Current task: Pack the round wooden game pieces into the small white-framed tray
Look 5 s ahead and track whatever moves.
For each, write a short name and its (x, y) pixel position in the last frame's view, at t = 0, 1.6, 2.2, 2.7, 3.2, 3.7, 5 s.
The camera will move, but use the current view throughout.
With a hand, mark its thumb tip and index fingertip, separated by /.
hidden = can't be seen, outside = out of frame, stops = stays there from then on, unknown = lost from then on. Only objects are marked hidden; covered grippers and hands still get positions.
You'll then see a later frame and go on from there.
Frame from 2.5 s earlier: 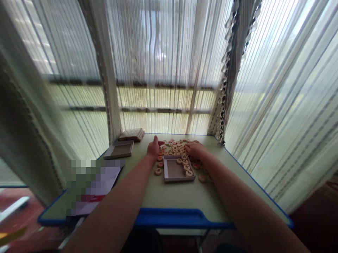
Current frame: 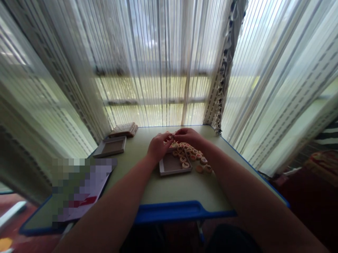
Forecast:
round wooden game piece: (173, 137) (174, 144) (175, 141) (174, 142) (174, 143) (174, 144) (174, 150)
left hand: (173, 140)/(174, 134) (174, 144)/(174, 147) (174, 142)/(175, 145) (173, 142)/(173, 145) (174, 147)/(176, 141) (176, 148)/(175, 145) (176, 154)/(174, 151)
right hand: (174, 137)/(176, 136) (175, 149)/(178, 145) (176, 146)/(178, 142) (177, 147)/(176, 141) (176, 148)/(177, 142) (178, 146)/(176, 142) (183, 142)/(179, 141)

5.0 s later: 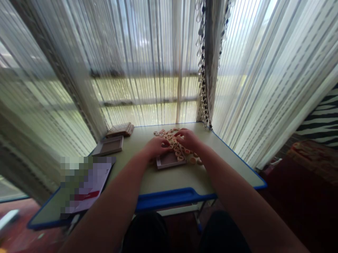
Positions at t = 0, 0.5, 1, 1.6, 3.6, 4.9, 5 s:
left hand: (172, 149)/(170, 147) (172, 152)/(169, 143) (172, 151)/(169, 144) (171, 150)/(170, 144) (160, 131)/(162, 136) (157, 141)/(159, 140) (156, 141)/(157, 141)

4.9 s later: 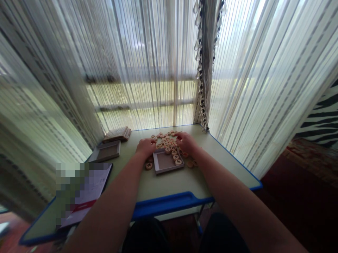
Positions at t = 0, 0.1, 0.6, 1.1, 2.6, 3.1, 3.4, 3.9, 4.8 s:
round wooden game piece: hidden hidden (152, 141) (156, 139) (169, 138) (168, 138) (164, 142) (160, 155) (168, 157)
left hand: (155, 144)/(156, 144) (154, 145)/(155, 144) (154, 145)/(154, 141) (158, 140)/(157, 138) (170, 140)/(169, 138) (170, 141)/(170, 137) (168, 145)/(166, 142) (162, 159)/(160, 157) (168, 161)/(165, 160)
right hand: (178, 139)/(174, 136) (178, 139)/(173, 136) (177, 140)/(172, 135) (174, 140)/(171, 136) (170, 143)/(169, 138) (169, 141)/(168, 138) (169, 140)/(169, 143) (171, 137)/(171, 144) (172, 134)/(171, 142)

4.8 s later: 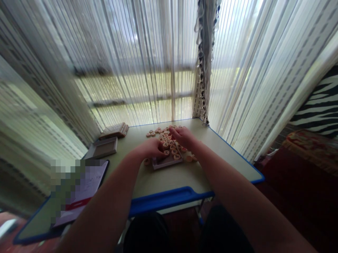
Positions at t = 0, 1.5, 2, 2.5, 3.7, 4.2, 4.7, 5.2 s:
left hand: (166, 156)/(163, 156) (167, 153)/(163, 154) (162, 151)/(162, 154) (161, 150)/(163, 151) (166, 147)/(162, 150) (164, 149)/(161, 151) (170, 150)/(167, 152) (171, 150)/(170, 152)

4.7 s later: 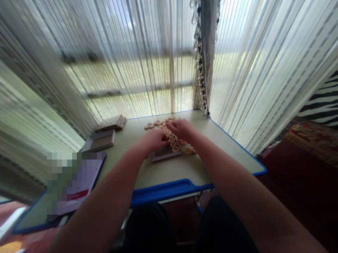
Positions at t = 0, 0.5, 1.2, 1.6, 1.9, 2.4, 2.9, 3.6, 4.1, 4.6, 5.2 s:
left hand: (168, 142)/(166, 144) (169, 143)/(168, 144) (170, 142)/(169, 144) (169, 141)/(170, 141) (169, 142)/(171, 142) (169, 142)/(171, 142) (170, 143)/(167, 144) (170, 145)/(167, 145) (170, 146)/(169, 147) (169, 149)/(167, 149) (171, 150)/(166, 152)
right hand: (166, 124)/(172, 132) (167, 125)/(172, 131) (167, 125)/(172, 132) (174, 137)/(171, 133) (175, 140)/(172, 136) (176, 140)/(174, 138) (175, 144)/(175, 140) (177, 145)/(176, 141) (177, 143)/(176, 141) (175, 144)/(176, 141) (174, 135)/(177, 134)

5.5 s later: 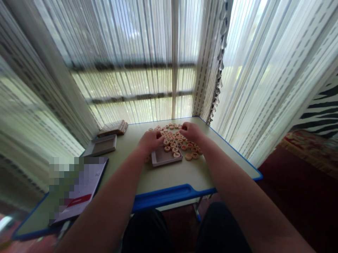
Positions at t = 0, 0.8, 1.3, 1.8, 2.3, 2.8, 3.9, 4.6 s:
round wooden game piece: hidden hidden hidden hidden (181, 137) (179, 139) (167, 145) (165, 146)
left hand: (164, 137)/(162, 140) (156, 131)/(156, 133) (157, 131)/(157, 135) (154, 134)/(155, 134) (157, 133)/(155, 135) (165, 138)/(163, 142) (163, 137)/(161, 139) (162, 136)/(161, 137)
right hand: (180, 131)/(182, 131) (187, 134)/(182, 131) (180, 137)/(177, 135) (185, 133)/(178, 129) (182, 140)/(180, 138) (181, 142)/(179, 140) (167, 148)/(169, 143) (168, 150)/(170, 146)

